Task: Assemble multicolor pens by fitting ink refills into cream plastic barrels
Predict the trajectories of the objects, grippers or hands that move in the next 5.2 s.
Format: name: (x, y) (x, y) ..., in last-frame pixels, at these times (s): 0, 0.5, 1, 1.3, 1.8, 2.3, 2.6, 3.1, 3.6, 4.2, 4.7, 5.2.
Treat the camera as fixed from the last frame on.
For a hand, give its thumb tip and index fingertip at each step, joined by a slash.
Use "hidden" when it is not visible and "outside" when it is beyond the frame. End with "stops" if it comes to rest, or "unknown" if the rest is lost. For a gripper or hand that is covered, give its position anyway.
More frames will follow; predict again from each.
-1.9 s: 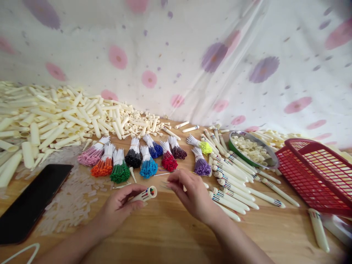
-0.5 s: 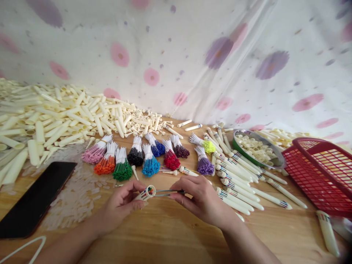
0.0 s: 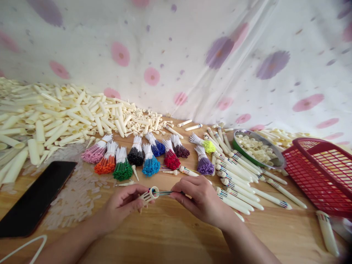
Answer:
cream slotted pen barrel: (147, 196) (150, 197) (144, 188) (144, 187) (145, 187) (145, 188) (145, 187) (145, 187) (145, 187) (146, 188) (130, 182) (116, 187)
teal tweezers: (171, 193) (169, 194) (175, 177) (177, 183) (178, 187) stops
bundle of purple refills: (204, 163) (204, 163) (204, 163) (204, 163) (203, 163) (192, 161) (192, 158) (196, 156) (195, 159) (192, 153) stops
purple-tipped ink refill: hidden hidden hidden hidden hidden hidden hidden hidden hidden hidden (168, 163) (140, 185)
left hand: (146, 201)/(152, 194) (146, 202)/(156, 190) (144, 193)/(149, 182) (143, 191)/(146, 182) (144, 192)/(147, 182) (145, 192)/(149, 182) (144, 192)/(148, 183) (143, 193)/(147, 182) (144, 192)/(148, 182) (145, 193)/(149, 183) (138, 185)/(138, 176) (135, 184)/(135, 184)
right hand: (172, 194)/(172, 196) (171, 195)/(173, 198) (176, 180)/(179, 181) (179, 173)/(183, 174) (205, 160)/(207, 165) (200, 161)/(201, 165) (199, 166)/(199, 169) (203, 155)/(203, 159) (200, 156)/(200, 161) (202, 159)/(201, 164) (178, 168)/(178, 179) (155, 185)/(150, 193)

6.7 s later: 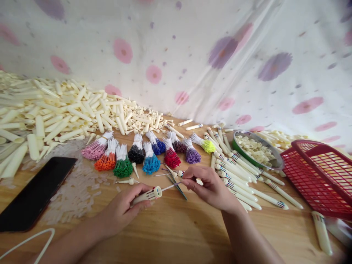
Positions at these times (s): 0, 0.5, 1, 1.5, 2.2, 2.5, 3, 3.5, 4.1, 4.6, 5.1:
cream slotted pen barrel: (147, 196) (147, 196) (148, 197) (142, 192) (141, 188) (139, 188) (139, 189) (144, 191) (143, 191) (140, 185) (140, 185)
teal tweezers: (178, 188) (178, 188) (178, 188) (178, 188) (167, 179) (182, 181) (168, 190) (166, 191) (175, 188) (179, 186) (179, 186)
purple-tipped ink refill: (171, 186) (171, 186) (164, 191) hidden hidden hidden hidden hidden hidden hidden hidden
left hand: (149, 200)/(155, 193) (149, 200)/(155, 193) (150, 201)/(155, 194) (147, 196)/(146, 191) (145, 192)/(143, 187) (144, 191)/(142, 186) (143, 191)/(142, 187) (145, 195)/(152, 186) (144, 195)/(148, 187) (141, 189)/(144, 181) (142, 189)/(145, 179)
right hand: (183, 181)/(185, 186) (183, 183)/(183, 188) (169, 191)/(167, 195) (172, 182)/(175, 182) (171, 181)/(170, 180) (173, 182)/(170, 178) (166, 194)/(165, 194) (168, 193)/(169, 198) (172, 190)/(172, 190) (183, 166)/(186, 168) (204, 143)/(208, 145)

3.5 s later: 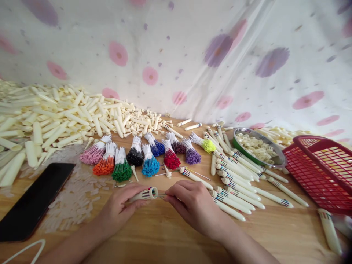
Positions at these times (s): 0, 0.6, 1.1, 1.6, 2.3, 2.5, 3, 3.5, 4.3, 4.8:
cream slotted pen barrel: (144, 195) (142, 195) (139, 188) stops
teal tweezers: (165, 194) (174, 191) (179, 188) stops
bundle of yellow refills: (205, 143) (205, 143) (205, 143) (202, 143) (197, 147) (199, 151) (199, 152) (199, 151) stops
left hand: (144, 199)/(151, 189) (143, 199)/(147, 190) (141, 193)/(143, 184) (141, 193)/(144, 182) (142, 193)/(145, 184) stops
right hand: (167, 196)/(168, 201) (171, 193)/(172, 193) (182, 167)/(186, 170) (204, 143)/(208, 145) (201, 145)/(201, 148) (202, 150)/(203, 153) (202, 154)/(206, 156) (206, 159)/(208, 163) (206, 150)/(199, 145) (207, 151)/(201, 148)

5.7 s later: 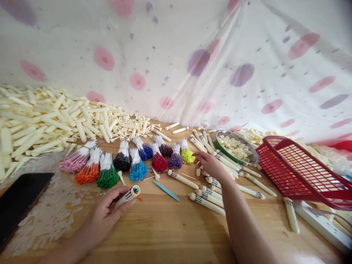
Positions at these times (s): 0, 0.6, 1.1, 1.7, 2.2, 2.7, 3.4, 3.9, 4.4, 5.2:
cream slotted pen barrel: (128, 196) (127, 197) (128, 196) (132, 179) (186, 146) (185, 146) (185, 145) (184, 146) (183, 146) hidden
bundle of yellow refills: (186, 152) (186, 152) (185, 151) (184, 152) (188, 154) (184, 157) (184, 158) (184, 160) (185, 162) (186, 163)
yellow-tipped ink refill: hidden hidden hidden hidden hidden hidden hidden hidden (195, 146) (149, 167)
left hand: (131, 200)/(133, 192) (130, 201)/(133, 192) (130, 201)/(133, 192) (142, 181)/(141, 181) (190, 149)/(188, 145) unknown
right hand: (199, 155)/(193, 152) (193, 148)/(191, 150) (193, 154)/(190, 154) (192, 154)/(190, 155) (193, 152)/(192, 153) (190, 154)/(188, 155) (191, 154)/(187, 154) (189, 155)/(187, 155) (202, 148)/(199, 149) (153, 178)/(153, 184)

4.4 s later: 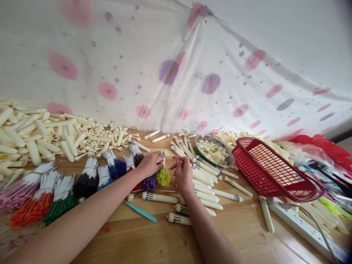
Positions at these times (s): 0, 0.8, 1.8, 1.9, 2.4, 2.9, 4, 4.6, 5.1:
cream slotted pen barrel: (161, 158) hidden (67, 222) (67, 222) (71, 223) (65, 223) (56, 225) (76, 223) (86, 223)
bundle of yellow refills: (163, 175) (147, 180) stops
yellow-tipped ink refill: (172, 157) (113, 192) (111, 210) (111, 210) (107, 215) (105, 212) (98, 201) (97, 213) (129, 177)
right hand: (178, 158)/(176, 160) (115, 206)/(118, 213) (122, 212)/(119, 215) (122, 211)/(120, 215) (118, 214)/(116, 220) (122, 197)/(122, 202) (106, 213)/(110, 220) (109, 211)/(108, 219) (144, 179)/(148, 187)

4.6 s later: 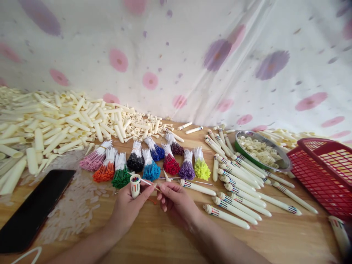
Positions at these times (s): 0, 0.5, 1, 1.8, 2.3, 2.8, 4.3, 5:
cream slotted pen barrel: (135, 188) (145, 190) (156, 194) (152, 201) (155, 205) (146, 204) (152, 194) (152, 195)
yellow-tipped ink refill: (151, 185) (177, 159) (187, 176) (150, 198) (150, 201) (177, 174) (174, 195) (165, 197)
left hand: (153, 186)/(153, 189) (153, 190)/(151, 190) (157, 201)/(163, 198) (158, 204)/(155, 199) (157, 205)/(156, 203) (151, 202)/(148, 199) (155, 196)/(156, 189) (153, 195)/(156, 190)
right hand: (161, 185)/(158, 191) (195, 163)/(195, 171) (207, 173)/(207, 176) (181, 197)/(176, 199) (181, 201)/(177, 200) (204, 177)/(206, 181) (192, 197)/(192, 203) (164, 212)/(163, 195)

